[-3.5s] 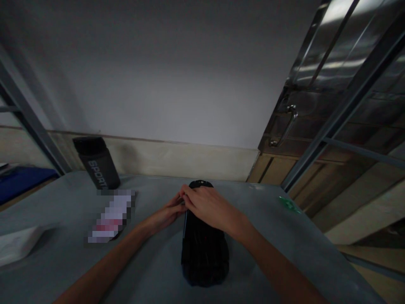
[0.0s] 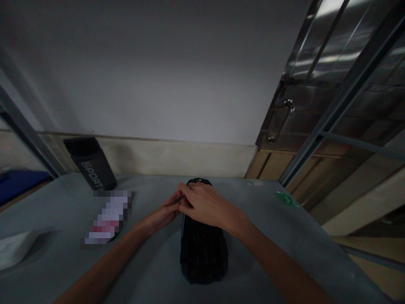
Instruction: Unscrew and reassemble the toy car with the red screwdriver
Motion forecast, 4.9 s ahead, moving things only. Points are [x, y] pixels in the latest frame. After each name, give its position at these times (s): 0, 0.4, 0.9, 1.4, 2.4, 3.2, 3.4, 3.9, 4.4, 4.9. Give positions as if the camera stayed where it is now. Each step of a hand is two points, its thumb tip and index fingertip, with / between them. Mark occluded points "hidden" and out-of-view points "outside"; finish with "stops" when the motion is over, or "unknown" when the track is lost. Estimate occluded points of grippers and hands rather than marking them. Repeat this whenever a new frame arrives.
red screwdriver: hidden [188, 203] [189, 203] [189, 199] [190, 196] [189, 195] [191, 196] [190, 197] [189, 195] [232, 201]
right hand: [180, 200]/[179, 198] [181, 203]/[178, 199] [182, 203]/[178, 198] [180, 201]/[178, 200] [182, 199]/[180, 197] [184, 200]/[180, 198] [183, 198]/[182, 196] [183, 201]/[178, 199] [184, 198]/[179, 196] [227, 191]/[226, 198]

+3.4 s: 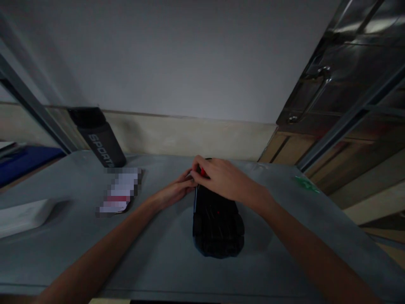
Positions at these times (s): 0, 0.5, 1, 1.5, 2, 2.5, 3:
red screwdriver: [202, 172] [202, 173] [201, 171] [245, 182] [240, 188] hidden hidden
right hand: [194, 174]/[193, 172] [194, 177]/[189, 174] [196, 173]/[190, 171] [240, 171]/[239, 179] [233, 176]/[231, 174] [217, 156]/[211, 160] [220, 155]/[211, 157]

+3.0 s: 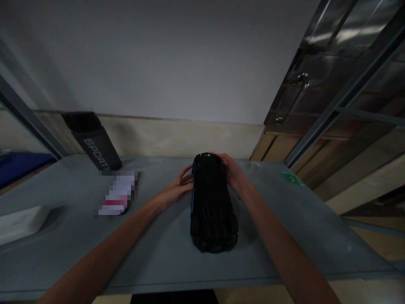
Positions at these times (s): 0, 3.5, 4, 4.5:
black toy car chassis: [213, 201] hidden [246, 197] [246, 197]

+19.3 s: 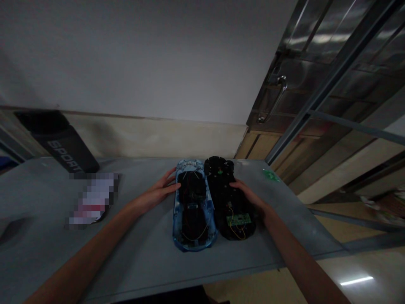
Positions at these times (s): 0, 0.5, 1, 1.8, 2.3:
black toy car chassis: [228, 197] [228, 197] [228, 197] [230, 194] [242, 188]
right hand: [228, 184]/[224, 184] [228, 184]/[223, 183] [227, 183]/[223, 183] [230, 181]/[226, 184] [241, 172]/[229, 179]

